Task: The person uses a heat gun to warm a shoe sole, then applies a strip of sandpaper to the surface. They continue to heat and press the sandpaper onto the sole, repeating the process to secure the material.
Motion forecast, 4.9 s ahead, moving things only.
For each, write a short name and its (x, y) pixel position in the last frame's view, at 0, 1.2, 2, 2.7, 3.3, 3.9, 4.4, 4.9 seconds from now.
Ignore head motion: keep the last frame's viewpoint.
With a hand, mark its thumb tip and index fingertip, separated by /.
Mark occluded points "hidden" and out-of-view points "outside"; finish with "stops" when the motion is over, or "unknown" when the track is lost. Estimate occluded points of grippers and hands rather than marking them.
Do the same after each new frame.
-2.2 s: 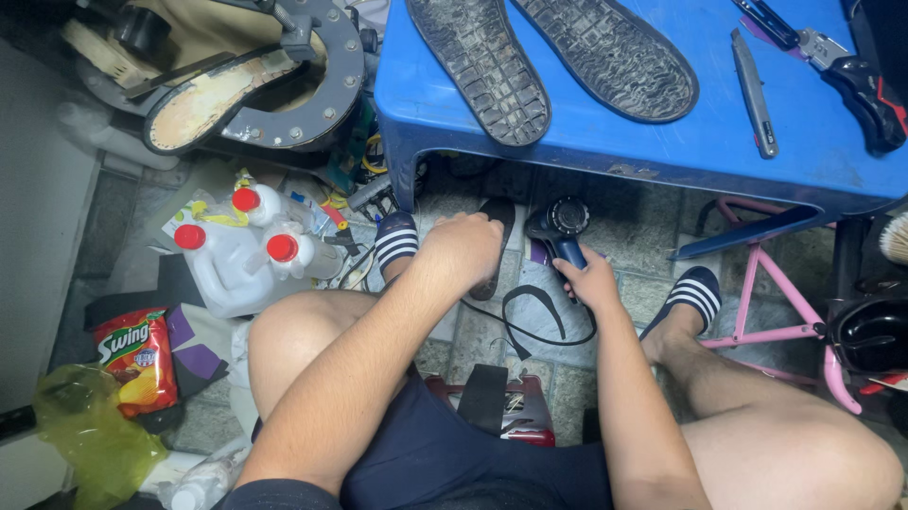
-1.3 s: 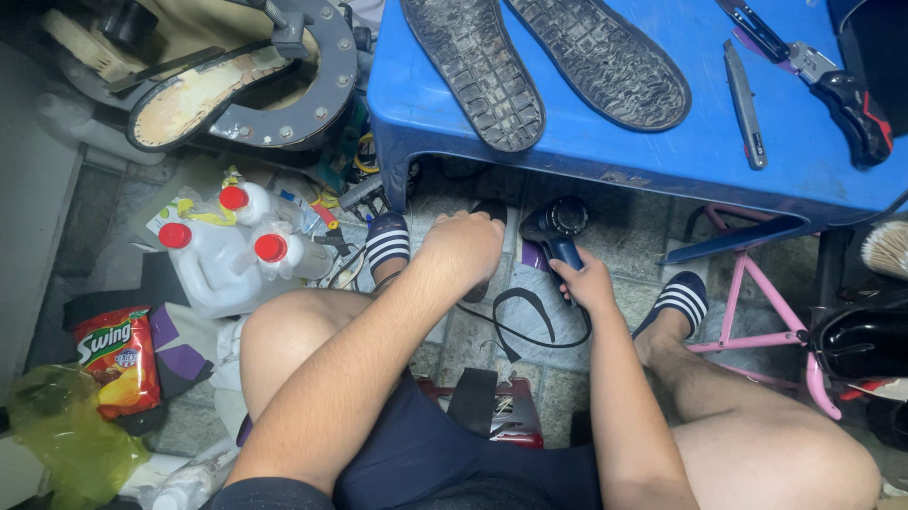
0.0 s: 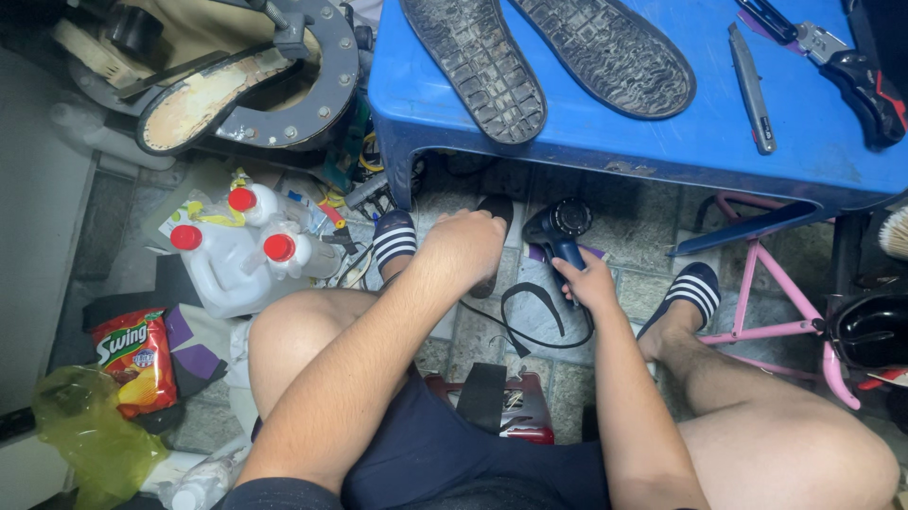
dark blue heat gun: (560, 231) (547, 225) (539, 234) (538, 234) (540, 233) (555, 231) stops
right hand: (554, 260)/(561, 253) (543, 258)/(551, 243) (542, 268)/(544, 260) (538, 267)/(539, 262) (539, 265)/(543, 253) (552, 264)/(559, 246) stops

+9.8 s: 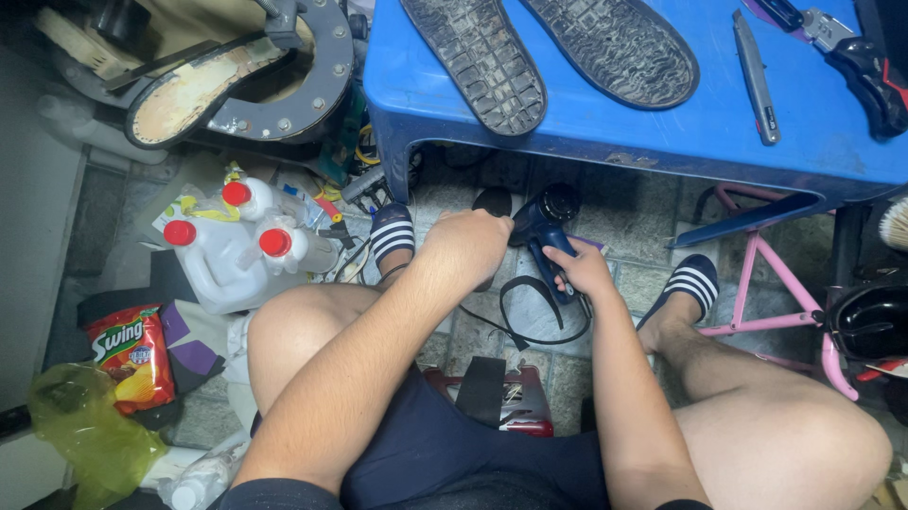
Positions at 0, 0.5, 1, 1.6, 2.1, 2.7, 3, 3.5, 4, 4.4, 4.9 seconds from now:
dark blue heat gun: (545, 224) (542, 227) (549, 229) (556, 228) (527, 312) (526, 328) (532, 331) (533, 313) (533, 317) (536, 328) (555, 308)
left hand: (476, 257)/(499, 231) (489, 251)/(501, 236) (492, 251)/(502, 236) (491, 255)/(507, 234) (466, 221)/(469, 210) (535, 309)/(517, 311) (532, 319)/(512, 314) (530, 307)/(524, 290) (531, 310)/(523, 295) (528, 313)/(526, 296) (558, 274)/(542, 289)
right hand: (546, 250)/(548, 243) (539, 258)/(546, 247) (548, 258)/(555, 257) (565, 246)/(559, 251) (529, 330)/(548, 317) (526, 356)/(559, 334) (533, 354)/(555, 330) (531, 351)/(556, 347) (531, 347)/(556, 352) (537, 339)/(539, 349) (551, 325)/(550, 332)

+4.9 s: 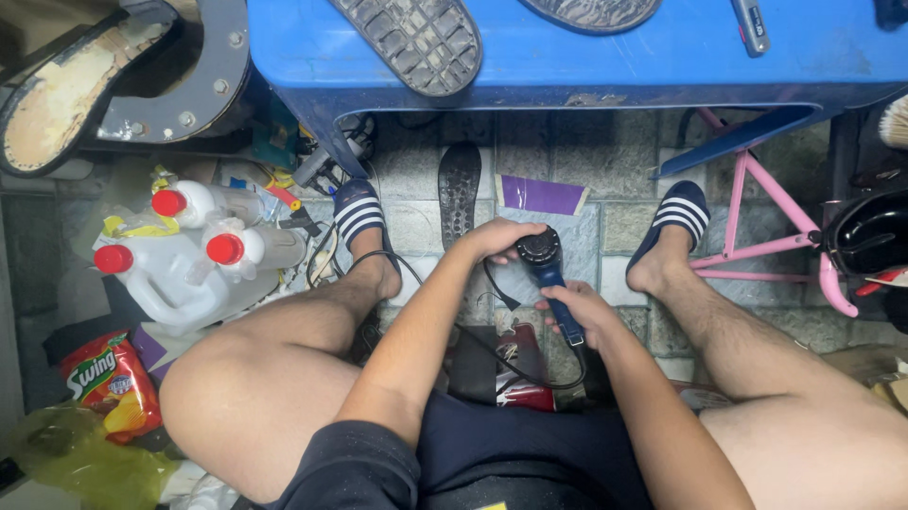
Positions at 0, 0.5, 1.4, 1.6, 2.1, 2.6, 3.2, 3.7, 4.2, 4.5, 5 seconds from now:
dark blue heat gun: (546, 269) (547, 299) (551, 333) stops
dark rubber shoe sole: (458, 194) (457, 190) (456, 196) (450, 197) (488, 266) outside hidden hidden hidden outside outside
purple-navy sandpaper strip: (542, 195) (542, 195) (531, 174) (515, 171) (606, 284) (714, 392) (731, 381) (738, 382) (749, 372) (750, 363) (757, 361)
left hand: (544, 234)/(531, 251) (472, 235)/(452, 225) (470, 244)/(451, 229) (468, 226)/(462, 224) (497, 248)/(497, 218) (575, 316)/(532, 215) (587, 341)/(573, 266) (591, 349)/(575, 271) (591, 343)/(576, 270) (589, 340)/(573, 262) (590, 341)/(570, 257)
right hand: (543, 291)/(544, 296) (538, 310)/(561, 327) (523, 217)/(527, 198) (524, 222)/(523, 217) (584, 293)/(606, 244) (650, 313)/(662, 291) (648, 315)/(652, 295) (643, 315)/(653, 295) (638, 313)/(656, 294) (636, 310)/(657, 289) (630, 306)/(656, 284)

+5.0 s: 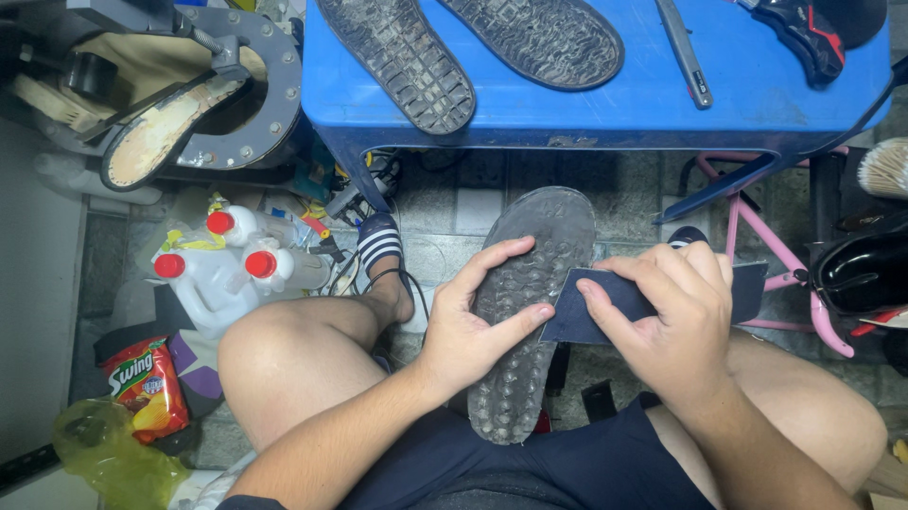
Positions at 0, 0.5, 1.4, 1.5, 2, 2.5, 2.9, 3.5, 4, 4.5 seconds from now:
dark rubber shoe sole: (528, 307) (526, 304) (534, 283) (533, 283) (519, 288) (525, 290) (535, 255) (523, 251) (521, 269) (507, 264)
purple-navy sandpaper strip: (650, 302) (654, 302) (596, 308) (596, 308) (566, 308) (575, 308) (587, 284) (601, 254) (610, 257) (619, 211)
left hand: (547, 314)/(531, 244) (551, 321)/(533, 245) (553, 313)/(517, 220) (553, 321)/(520, 218) (543, 293)/(522, 245) (544, 303)/(516, 243) (543, 301)/(515, 244) (529, 282)/(520, 253) (529, 296)/(531, 276) (525, 301)/(525, 281)
right hand: (583, 289)/(602, 268) (584, 292)/(602, 269) (579, 282)/(569, 262) (577, 280)/(569, 264) (553, 287)/(545, 258) (554, 295)/(545, 258) (582, 252)/(576, 226) (565, 260)/(599, 209) (562, 273)/(565, 240) (571, 289)/(591, 278)

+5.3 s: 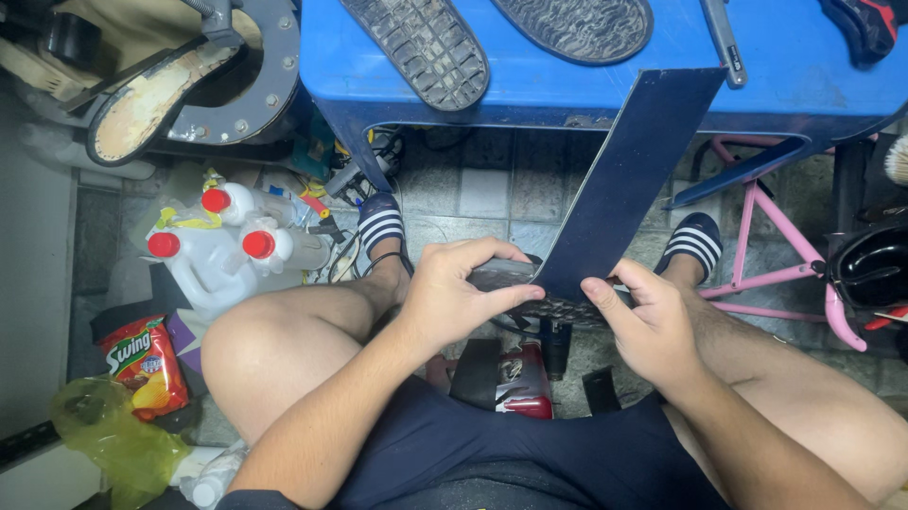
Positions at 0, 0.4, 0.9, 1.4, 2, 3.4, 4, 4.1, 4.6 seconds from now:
dark rubber shoe sole: (539, 295) (527, 295) (545, 308) (551, 315) (552, 316) (580, 305) (493, 291) (484, 275) (464, 276)
purple-navy sandpaper strip: (627, 184) (644, 203) (598, 198) (586, 192) (586, 191) (528, 191) (500, 183) (535, 173) (549, 207)
left hand: (538, 293)/(525, 261) (541, 304)/(530, 276) (539, 302)/(531, 274) (536, 290)/(524, 266) (556, 302)/(535, 225) (554, 299)/(551, 267) (452, 301)/(462, 231) (452, 267)/(451, 216) (447, 207)/(459, 204)
right hand: (587, 286)/(581, 285) (591, 283)/(573, 271) (586, 279)/(561, 270) (574, 303)/(561, 285) (560, 308)/(560, 279) (561, 291)/(575, 271) outside (782, 3)/outside (669, 22)/(694, 12)

